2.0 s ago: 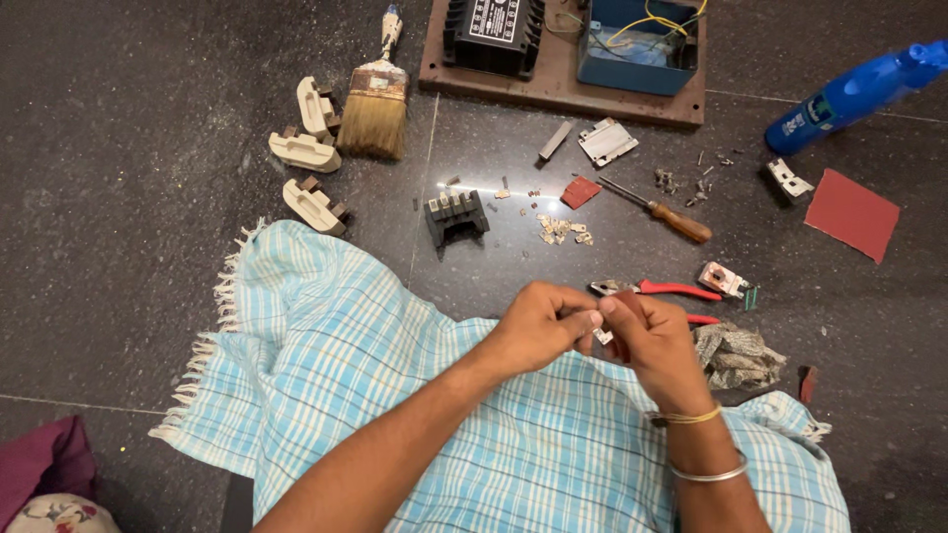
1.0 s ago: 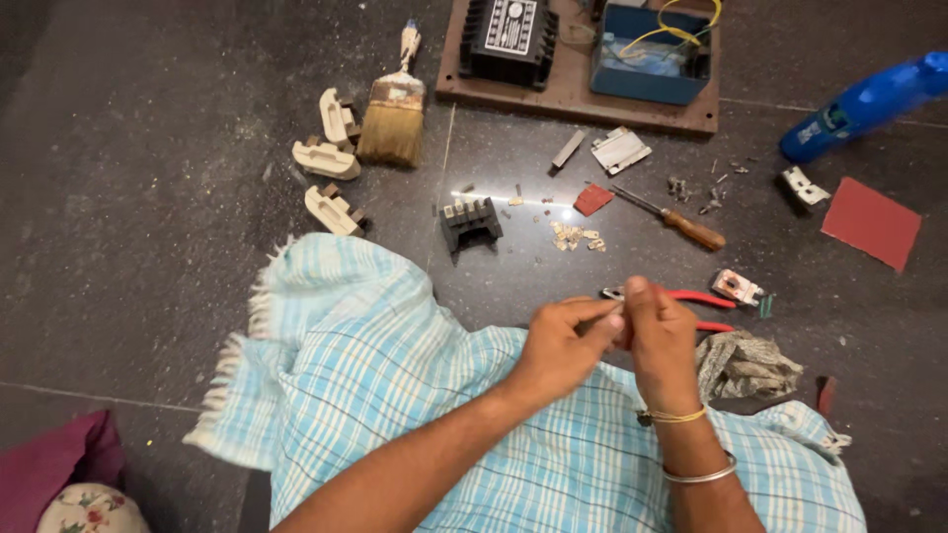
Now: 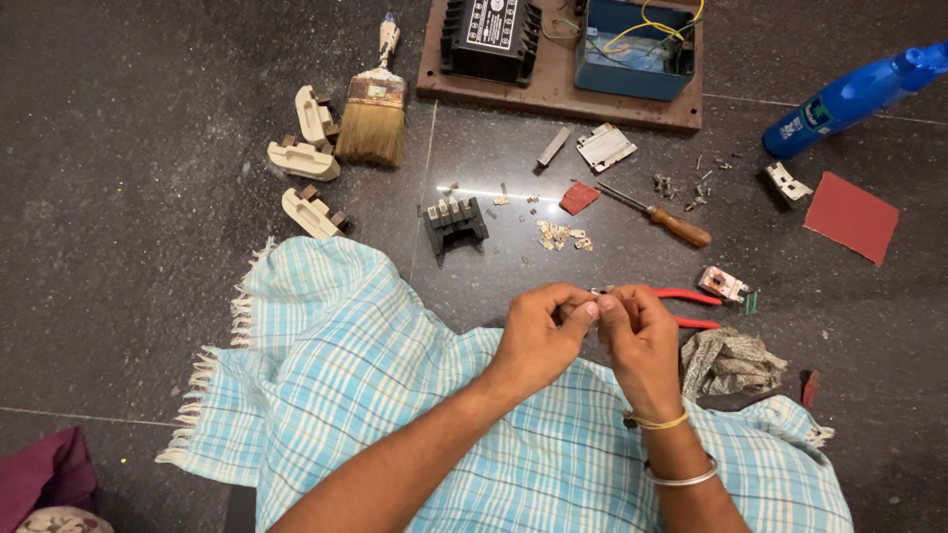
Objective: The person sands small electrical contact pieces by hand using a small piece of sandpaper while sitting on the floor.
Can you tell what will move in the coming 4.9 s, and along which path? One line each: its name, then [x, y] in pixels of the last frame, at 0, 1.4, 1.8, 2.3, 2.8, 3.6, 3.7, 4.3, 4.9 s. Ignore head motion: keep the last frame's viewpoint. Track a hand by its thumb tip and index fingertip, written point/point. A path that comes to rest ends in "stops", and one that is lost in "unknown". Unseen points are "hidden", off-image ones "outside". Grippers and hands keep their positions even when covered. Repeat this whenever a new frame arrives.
small folded red sandpaper piece: [610, 317] [605, 329] [607, 331] [604, 331] [647, 302] [627, 310] [625, 314] [635, 322] [628, 301]
left hand: [593, 309]/[595, 307] [589, 300]/[597, 303] [587, 302]/[593, 299] [586, 294]/[592, 297] [622, 346]/[617, 348] [594, 302]/[605, 303] [590, 299]/[601, 301] [577, 286]/[587, 298] [590, 291]/[601, 297]
right hand: [605, 298]/[602, 309] [603, 292]/[597, 319] [601, 296]/[600, 321] [601, 295]/[596, 322] [682, 259]/[662, 303] [638, 296]/[637, 282] [638, 298]/[634, 288] [640, 310]/[633, 289] [635, 331]/[630, 328]

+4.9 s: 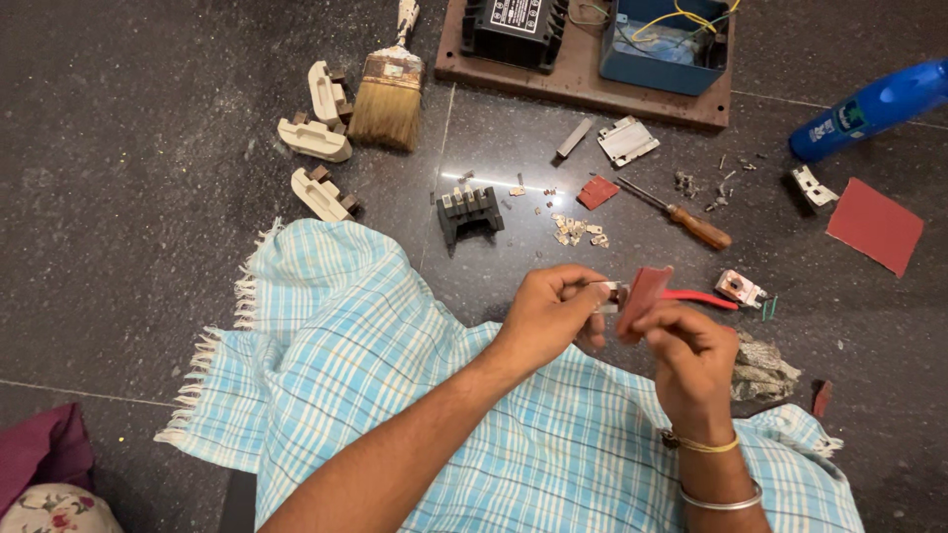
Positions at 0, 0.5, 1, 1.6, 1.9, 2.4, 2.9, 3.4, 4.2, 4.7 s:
small metal contact piece: [609, 299] [598, 293] [612, 294] [615, 310] [617, 318] hidden hidden hidden [619, 305] [619, 302]
small folded red sandpaper piece: [641, 301] [742, 333] [686, 322] [640, 305] [640, 300] [655, 298] [657, 301] [660, 298] [656, 296] [652, 294]
left hand: [603, 289]/[614, 295] [590, 284]/[599, 287] [602, 291]/[609, 288] [612, 302]/[618, 305] [612, 298]/[619, 306] [617, 302]/[618, 300] [617, 301]/[617, 300] [616, 303]/[617, 308] [617, 307]/[621, 312] [615, 298]/[616, 299]
right hand: [647, 332]/[642, 328] [745, 307]/[736, 344] [695, 307]/[680, 324] [629, 299]/[628, 309] [644, 289]/[645, 296] [648, 285]/[653, 299] [642, 285]/[651, 301] [645, 279]/[655, 301] [641, 288]/[645, 300] [640, 286]/[646, 298]

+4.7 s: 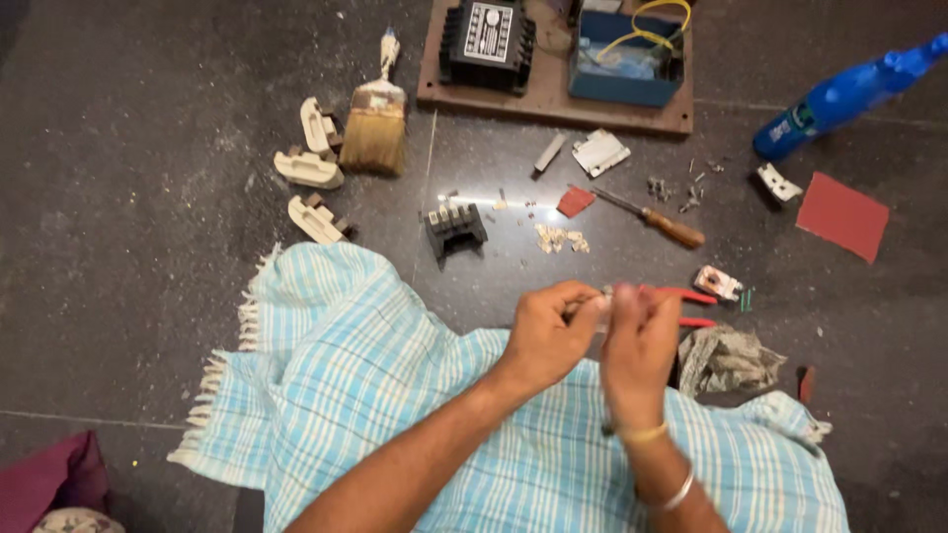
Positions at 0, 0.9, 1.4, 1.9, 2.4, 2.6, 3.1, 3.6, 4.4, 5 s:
small folded red sandpaper piece: [637, 302] [646, 299] [648, 298] [646, 303] [645, 307] [638, 321] [635, 319] [634, 322] [643, 319] [642, 341]
left hand: [600, 307]/[603, 309] [599, 303]/[601, 303] [602, 305]/[603, 306] [606, 304]/[605, 303] [606, 308]/[609, 314] [599, 302]/[602, 307] [601, 300]/[605, 306] [602, 304]/[607, 311] [596, 299]/[604, 308] [599, 329]/[625, 296]
right hand: [624, 295]/[632, 306] [629, 285]/[637, 301] [633, 282]/[641, 301] [631, 295]/[636, 303] [627, 295]/[638, 303] [618, 307]/[630, 311] [616, 305]/[627, 316] [619, 310]/[627, 316] [653, 311]/[648, 305] [647, 320]/[632, 318]

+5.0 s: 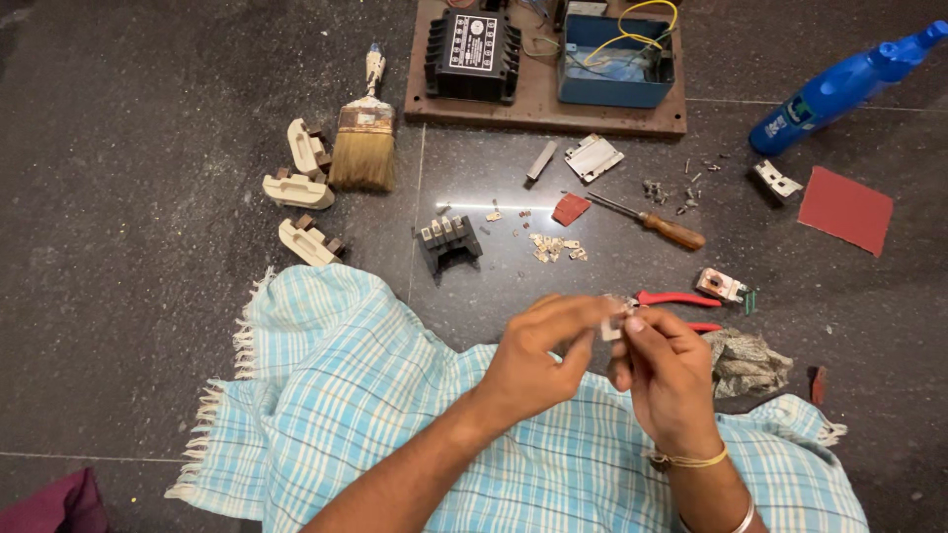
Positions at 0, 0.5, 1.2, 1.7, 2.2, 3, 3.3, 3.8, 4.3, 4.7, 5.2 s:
small metal contact piece: [613, 324] [582, 305] [575, 325] [589, 343] [577, 315] [586, 323] [595, 338] [591, 328] [587, 327] [593, 331] [578, 327]
small folded red sandpaper piece: [637, 346] [657, 329] [599, 308] [611, 306] [625, 327] [612, 316] [617, 300] [625, 313] [619, 323] [614, 295] [602, 302]
left hand: [589, 338]/[614, 304] [573, 306]/[579, 313] [576, 313]/[583, 316] [583, 318]/[588, 321] [567, 301]/[575, 308] [590, 315]/[594, 320] [591, 317]/[596, 324] [585, 310]/[593, 314] [592, 314]/[597, 317] [593, 316]/[596, 322] [583, 312]/[587, 317]
right hand: [640, 324]/[625, 322] [672, 315]/[676, 285] [599, 298]/[611, 312] [616, 293]/[626, 314] [638, 307]/[631, 321] [615, 303]/[618, 302] [628, 288]/[624, 295] [623, 307]/[624, 310] [613, 317]/[615, 317] [622, 285]/[616, 296] [610, 297]/[607, 307]

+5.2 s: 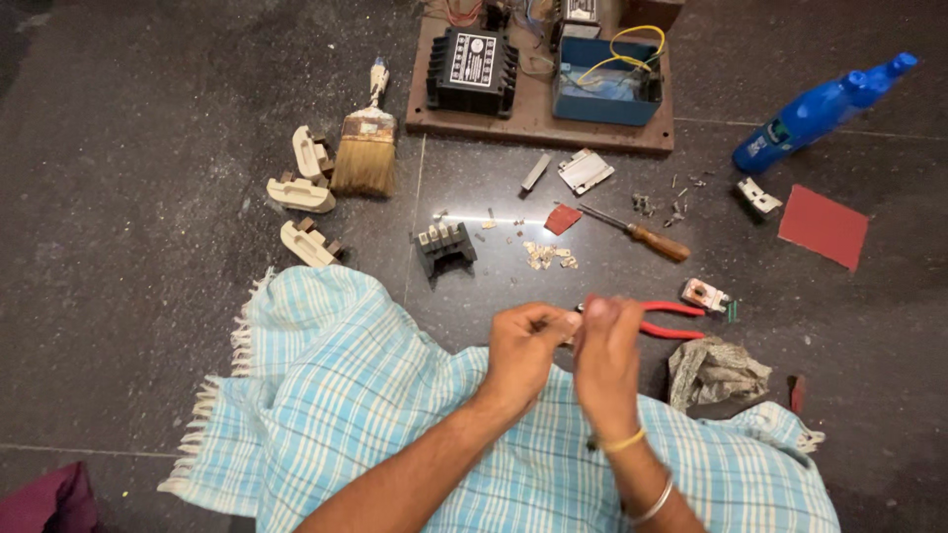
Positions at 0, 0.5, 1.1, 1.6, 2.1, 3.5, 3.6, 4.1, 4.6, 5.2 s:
small folded red sandpaper piece: [592, 312] [606, 300] [596, 307] [602, 295] [607, 297] [601, 320] [604, 306] [594, 318] [588, 323] [594, 313]
right hand: [600, 307]/[597, 318] [612, 290]/[609, 303] [600, 295]/[597, 310] [607, 285]/[605, 297] [613, 290]/[605, 305] [591, 313]/[595, 324] [602, 294]/[602, 314] [598, 308]/[596, 317] [586, 315]/[585, 323] [603, 303]/[592, 317]

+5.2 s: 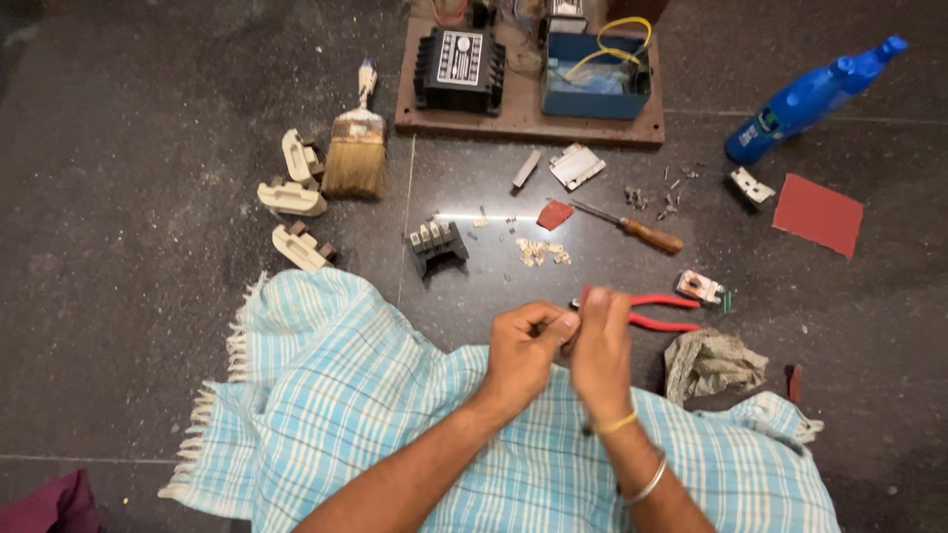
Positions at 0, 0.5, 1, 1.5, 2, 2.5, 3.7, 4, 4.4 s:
small folded red sandpaper piece: [590, 302] [590, 308] [607, 310] [588, 325] [585, 331] [594, 307] [580, 320] stops
right hand: [599, 292]/[588, 306] [599, 299]/[590, 308] [622, 289]/[597, 301] [597, 302]/[593, 325] [599, 307]/[591, 334] [598, 292]/[589, 314] [589, 302]/[582, 321] [583, 303]/[577, 317] [590, 300]/[580, 321]

